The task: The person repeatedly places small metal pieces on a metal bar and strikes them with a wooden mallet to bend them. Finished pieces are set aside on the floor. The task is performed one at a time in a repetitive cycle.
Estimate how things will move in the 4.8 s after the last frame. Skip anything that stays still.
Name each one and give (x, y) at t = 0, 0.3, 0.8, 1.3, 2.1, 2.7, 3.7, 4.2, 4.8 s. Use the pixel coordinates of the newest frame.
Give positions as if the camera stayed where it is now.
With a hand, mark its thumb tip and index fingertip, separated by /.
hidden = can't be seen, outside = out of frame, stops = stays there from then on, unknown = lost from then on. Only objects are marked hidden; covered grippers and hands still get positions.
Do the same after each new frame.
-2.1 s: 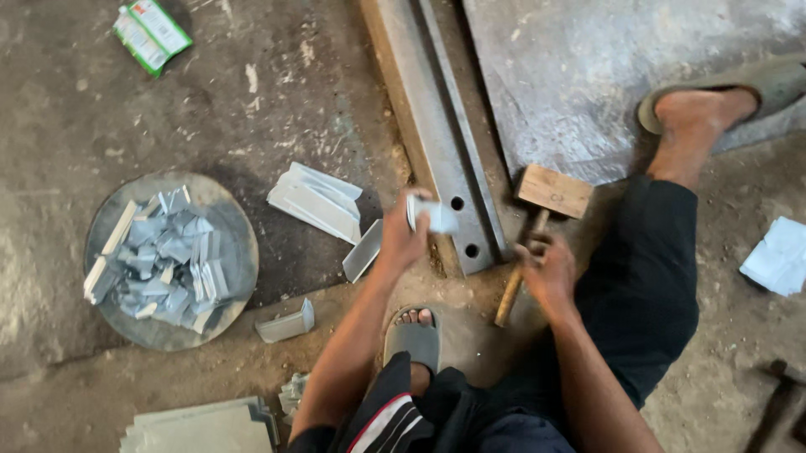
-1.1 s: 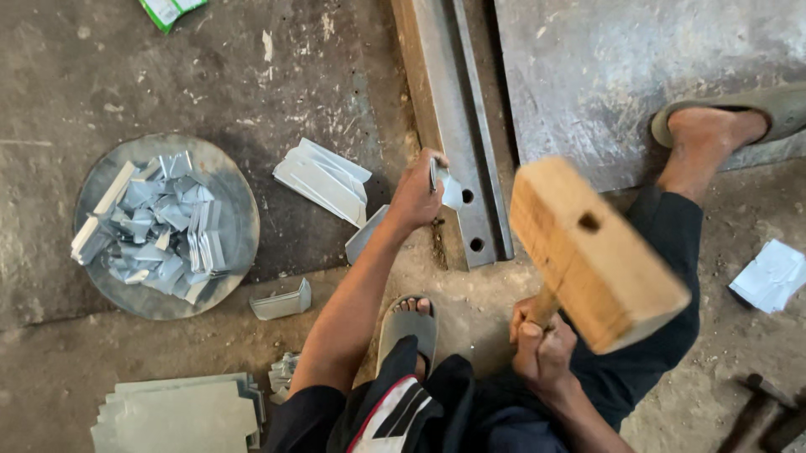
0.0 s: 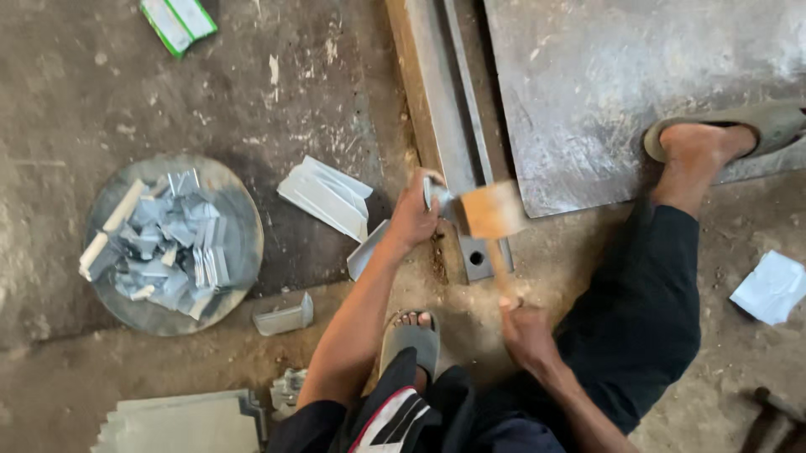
wooden mallet: (492, 216) (490, 214) (542, 200) (545, 218) (571, 206) (551, 210) (541, 214) (550, 216) (547, 215)
small sheet metal piece: (437, 196) (431, 196) (433, 204) (432, 205) (424, 226) (281, 320) hidden hidden hidden
small sheet metal piece: (365, 252) (365, 252) (365, 252) (365, 252) (365, 252) (365, 252) (394, 240) (388, 211) (447, 229)
left hand: (434, 198)/(439, 180) (430, 201)/(433, 183) (426, 204)/(426, 188) (426, 205)/(426, 188) (414, 228)/(401, 209) (259, 322)/(278, 325) (367, 261)/(350, 236) (401, 251)/(394, 227) (440, 244)/(438, 224)
right hand: (506, 309)/(514, 333) (510, 304)/(510, 323) (519, 283)/(513, 313) (515, 302)/(508, 328) (551, 272)/(542, 295) (541, 265)/(531, 279) (529, 284)/(535, 287) (521, 274)/(532, 269) (519, 277)/(524, 266)

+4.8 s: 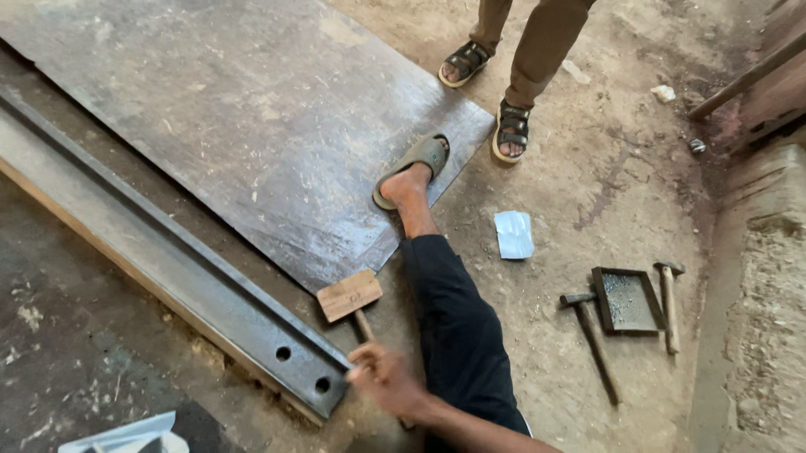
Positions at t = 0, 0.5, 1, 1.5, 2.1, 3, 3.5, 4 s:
small sheet metal piece: (223, 418) (274, 395) (280, 415) (268, 422) (260, 424) (268, 424) (261, 438) (212, 409)
left hand: (273, 407)/(260, 390) (318, 420)/(280, 374) (322, 434)/(299, 382) (289, 424)/(282, 406) (286, 429)/(279, 409) (311, 441)/(276, 396) (294, 425)/(302, 405) (245, 394)/(251, 374)
right hand: (355, 377)/(354, 364) (325, 390)/(319, 382) (331, 377)/(328, 363) (335, 381)/(330, 373) (337, 406)/(314, 373) (337, 390)/(335, 392) (328, 400)/(326, 401) (352, 352)/(358, 334)

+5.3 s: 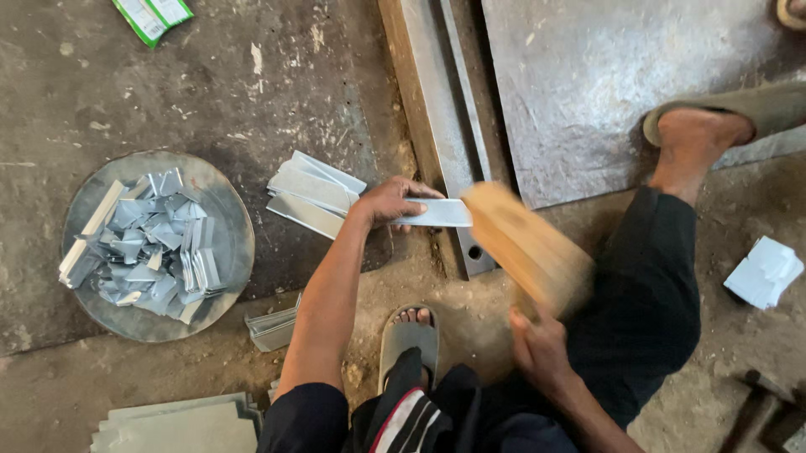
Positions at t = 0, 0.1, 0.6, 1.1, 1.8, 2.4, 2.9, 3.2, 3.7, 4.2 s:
wooden mallet: (529, 249) (489, 217) (573, 236) (564, 204) (476, 213) (541, 193) (541, 193) (541, 193) (542, 190) (533, 256)
small sheet metal piece: (436, 213) (427, 212) (439, 214) (440, 213) (429, 212) (447, 235) (473, 229) (445, 207) stops
left hand: (421, 211)/(439, 199) (424, 207)/(441, 194) (428, 210)/(431, 203) (436, 209)/(431, 197) (429, 211)/(424, 199) (442, 230)/(454, 201) (469, 245)/(464, 233) (435, 223)/(434, 213) (427, 217)/(438, 196) (429, 215)/(439, 195)
right hand: (518, 313)/(517, 322) (508, 310)/(514, 325) (523, 297)/(519, 316) (532, 286)/(518, 314) (516, 309)/(522, 311) (537, 250)/(530, 252) (481, 260)/(479, 257) (509, 250)/(518, 236) (525, 269)/(524, 287) (521, 321)/(516, 331)

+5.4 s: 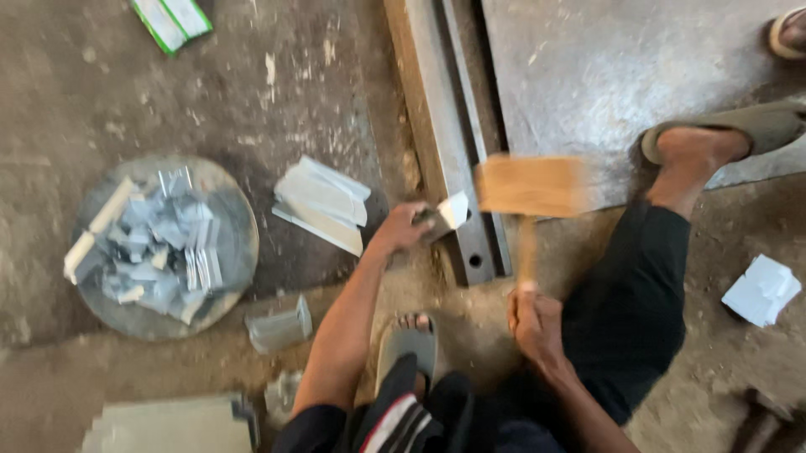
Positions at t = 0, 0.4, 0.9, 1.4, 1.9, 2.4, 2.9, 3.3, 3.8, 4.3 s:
wooden mallet: (531, 193) (500, 207) (552, 253) (544, 190) (555, 210) (555, 210) (555, 210) (548, 212) (505, 195) (516, 214)
small sheet metal piece: (445, 216) (442, 219) (433, 224) (434, 222) (471, 266) (459, 276) (447, 242) (444, 225) stops
left hand: (436, 223)/(436, 210) (440, 221)/(440, 209) (430, 223)/(430, 210) (432, 224)/(429, 213) (459, 267)/(462, 234) (442, 271)/(440, 252) (444, 251)/(444, 242) (439, 238)/(441, 216) (440, 237)/(441, 214) (433, 237)/(435, 220)
right hand: (516, 287)/(510, 319) (515, 288)/(507, 318) (515, 299)/(520, 312) (523, 285)/(528, 292) (486, 267)/(483, 255) (490, 278)/(482, 270) (484, 265)/(482, 247) (519, 277)/(532, 275) (514, 295)/(509, 304) (508, 298)/(502, 296)

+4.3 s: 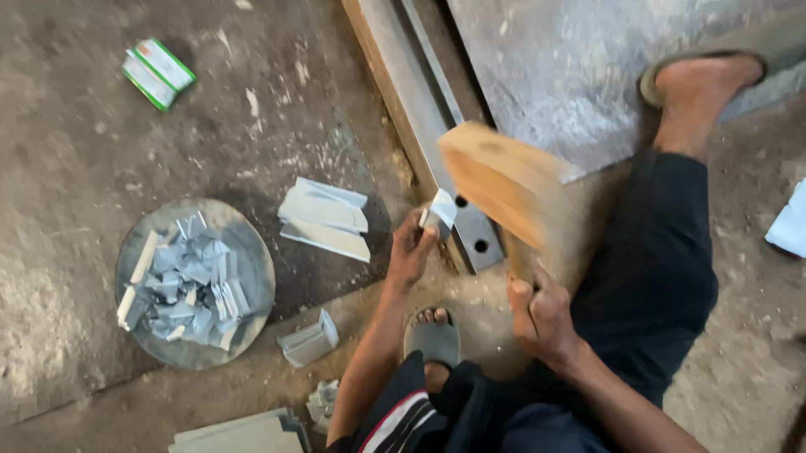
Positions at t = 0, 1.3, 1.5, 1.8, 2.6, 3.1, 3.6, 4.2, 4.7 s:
wooden mallet: (504, 191) (497, 201) (543, 177) (561, 168) (555, 176) (517, 175) (544, 187) (544, 187) (547, 173)
small sheet metal piece: (438, 213) (438, 214) (439, 211) (438, 210) (436, 213) (438, 210) (472, 278) (429, 202) (433, 190)
left hand: (433, 229)/(433, 211) (435, 225)/(434, 213) (432, 227)/(432, 208) (433, 228)/(431, 208) (433, 226)/(432, 208) (433, 223)/(430, 205) (456, 236)/(475, 259) (423, 199)/(423, 185) (428, 181)/(427, 168)
right hand: (513, 277)/(509, 275) (513, 276)/(517, 293) (528, 268)/(524, 297) (518, 262)/(519, 288) (539, 262)/(529, 294) (533, 239)/(524, 269) (489, 245)/(486, 237) (518, 247)/(531, 248) (536, 257)/(544, 274)

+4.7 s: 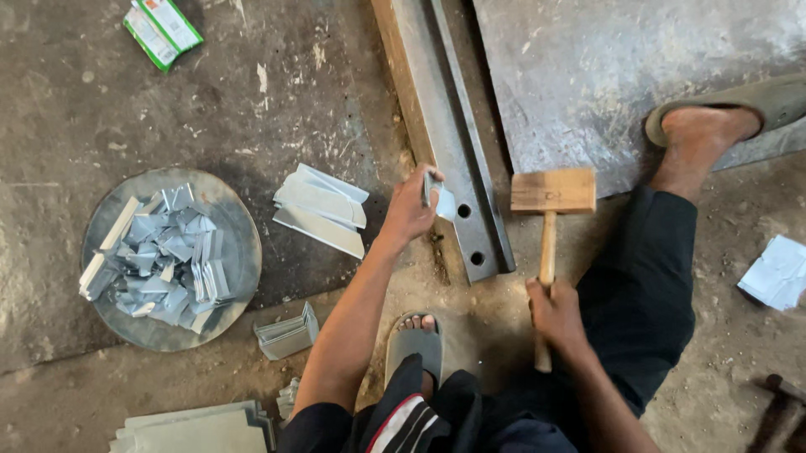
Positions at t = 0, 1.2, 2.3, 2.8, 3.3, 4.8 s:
wooden mallet: (553, 200) (498, 215) (496, 191) (538, 201) (557, 204) (540, 218)
small sheet metal piece: (440, 199) (442, 198) (434, 197) (434, 201) (432, 202) (436, 280)
left hand: (436, 189)/(437, 176) (434, 191)/(437, 175) (431, 193)/(430, 179) (427, 196)/(429, 183) (427, 197)/(426, 182) (429, 280)/(426, 274)
right hand: (528, 279)/(532, 296) (511, 309)/(512, 328) (510, 279)/(512, 305) (511, 283)/(514, 302) (522, 282)/(514, 309) (457, 278)/(449, 276)

